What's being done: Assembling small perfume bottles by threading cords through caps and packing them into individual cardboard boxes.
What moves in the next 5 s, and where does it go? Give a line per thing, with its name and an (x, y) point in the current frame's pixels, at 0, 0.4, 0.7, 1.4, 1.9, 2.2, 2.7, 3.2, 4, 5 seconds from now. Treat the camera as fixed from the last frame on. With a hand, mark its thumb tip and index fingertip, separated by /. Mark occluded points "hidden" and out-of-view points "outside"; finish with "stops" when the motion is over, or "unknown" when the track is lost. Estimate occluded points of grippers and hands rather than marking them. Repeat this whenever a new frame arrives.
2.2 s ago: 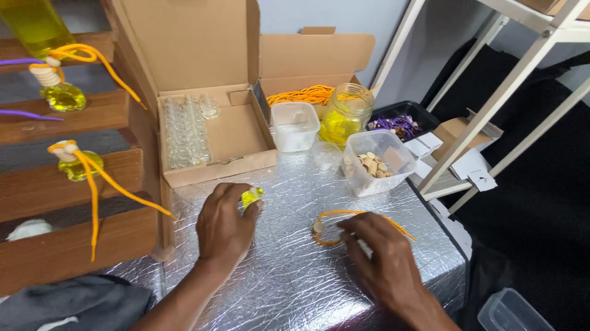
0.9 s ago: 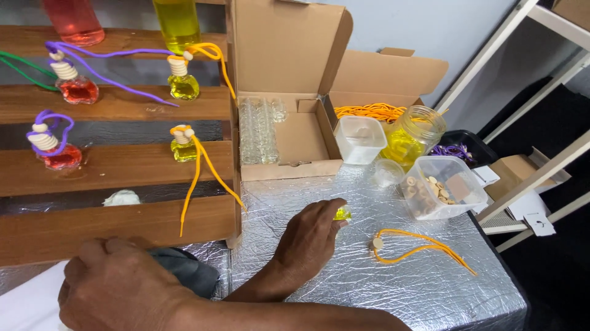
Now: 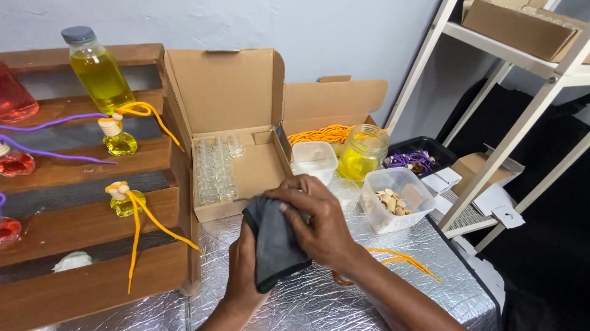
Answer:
dark gray cloth: (275, 241) (278, 252) (298, 234) (293, 249) (289, 256) (302, 230) (302, 257) (289, 245) (296, 243) (136, 293)
left hand: (289, 246)/(268, 216) (292, 255)/(264, 209) (290, 236)/(273, 205) (292, 249)/(295, 241) (292, 248)/(294, 258) (298, 240)/(303, 231) (296, 248)/(300, 272) (301, 256)/(301, 260) (305, 253)/(311, 255) (289, 242)/(309, 234)
right hand: (282, 204)/(267, 192) (280, 213)/(284, 218) (305, 192)/(300, 218) (300, 204)/(298, 221) (293, 211)/(290, 224) (307, 189)/(301, 215) (294, 201)/(309, 231) (300, 198)/(306, 222) (310, 193)/(308, 218) outside

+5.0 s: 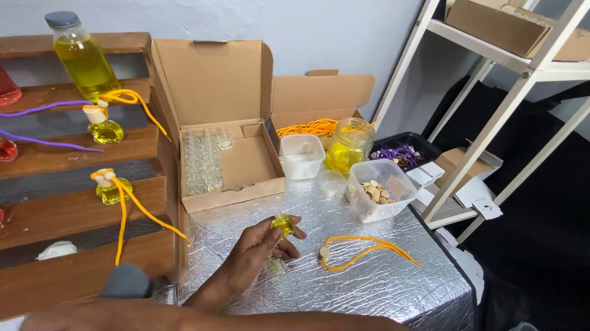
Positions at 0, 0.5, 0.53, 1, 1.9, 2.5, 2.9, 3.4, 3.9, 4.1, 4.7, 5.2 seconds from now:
small glass bottle of yellow perfume: (282, 225) (278, 222) (278, 222) (279, 223) (284, 229) (282, 221) (294, 239) (280, 226) (275, 213) (295, 234) (274, 217) (296, 234)
dark gray cloth: (127, 283) (78, 310) stops
left hand: (280, 228)/(300, 221) (273, 217)/(297, 224) (273, 217)/(297, 224) (274, 218)/(297, 227) (279, 223)/(297, 229) (282, 225)/(288, 222) (296, 241)/(298, 228) (282, 231)/(283, 218) (287, 229)/(288, 222) (298, 242)/(297, 236) (282, 227)/(281, 219) (301, 241)/(299, 232)

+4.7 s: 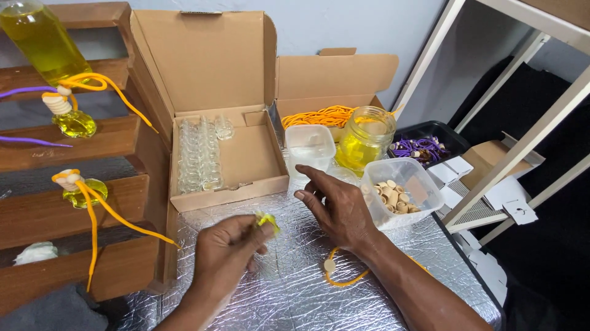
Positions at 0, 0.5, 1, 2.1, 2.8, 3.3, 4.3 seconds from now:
small glass bottle of yellow perfume: (267, 223) (291, 246) (292, 250) (288, 247) (259, 224) (277, 234) (281, 243)
left hand: (276, 237)/(276, 226) (296, 256)/(295, 242) (294, 252)/(294, 249) (291, 251)/(291, 243) (280, 243)/(278, 233) (289, 251)/(286, 238) (290, 254)/(281, 236)

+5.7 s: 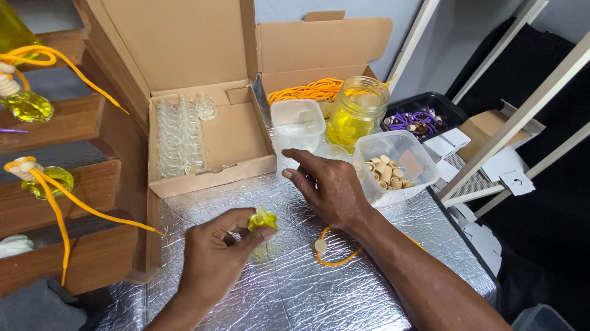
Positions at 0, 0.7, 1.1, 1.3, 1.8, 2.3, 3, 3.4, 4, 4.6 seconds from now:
small glass bottle of yellow perfume: (263, 221) (265, 225) (269, 225) (268, 224) (269, 225) (271, 226) (274, 230) (275, 231) (268, 226) (266, 232)
wooden cap with orange cord: (326, 249) (326, 249) (326, 249) (326, 249) (326, 249) (326, 249) (318, 252) (287, 229) (273, 223) (271, 226)
left hand: (271, 231)/(263, 217) (273, 239)/(261, 216) (275, 235)/(267, 218) (277, 236)/(267, 215) (279, 237)/(270, 220) (280, 237)/(274, 219) (285, 241)/(277, 222) (285, 243)/(280, 224) (280, 236)/(277, 218) (278, 236)/(273, 220)
right hand: (286, 174)/(285, 152) (285, 175)/(284, 154) (283, 301)/(296, 293) unknown

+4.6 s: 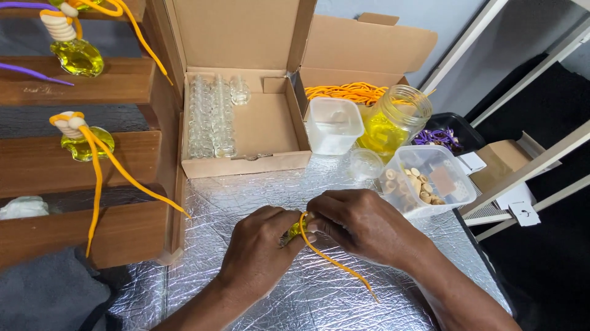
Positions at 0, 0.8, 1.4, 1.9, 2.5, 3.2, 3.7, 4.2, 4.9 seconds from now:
small glass bottle of yellow perfume: (296, 229) (296, 223) (297, 226) (299, 221) (305, 218) (301, 214) (299, 219) (301, 222) (300, 224)
wooden cap with orange cord: (306, 224) (310, 219) (311, 221) (310, 216) (304, 208) (310, 205) (322, 197) (311, 212) (308, 215)
left hand: (309, 235)/(305, 218) (309, 228)/(306, 212) (305, 232)/(307, 213) (308, 233)/(308, 211) (308, 230)/(300, 201) (307, 224)/(298, 201) (308, 228)/(298, 202) stops
right hand: (308, 223)/(312, 218) (322, 220)/(301, 206) (319, 218)/(305, 210) (315, 231)/(300, 198) (316, 212)/(313, 204) (337, 206)/(339, 211) (361, 158)/(376, 166) (317, 214)/(312, 202) (312, 226)/(305, 207)

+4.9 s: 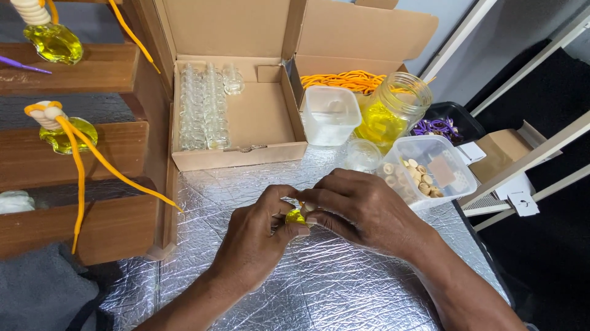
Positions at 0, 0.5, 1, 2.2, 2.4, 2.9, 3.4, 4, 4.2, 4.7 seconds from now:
small glass bottle of yellow perfume: (295, 218) (293, 222) (290, 220) (277, 207) (279, 207) (286, 211) stops
wooden cap with orange cord: (303, 209) (306, 209) (304, 208) (292, 199) (293, 198) (313, 201) stops
left hand: (307, 229)/(298, 196) (300, 231)/(297, 194) (294, 227)/(296, 202) (286, 218)/(282, 182) (290, 214)/(290, 183) (289, 221)/(299, 197) stops
right hand: (306, 220)/(299, 201) (300, 213)/(327, 220) (298, 214)/(325, 221) (412, 184)/(393, 177) (403, 179)/(396, 177) (399, 185)/(391, 179) (408, 192)/(388, 187) (413, 190)/(392, 183) (408, 184)/(389, 176) (404, 187)/(386, 176)

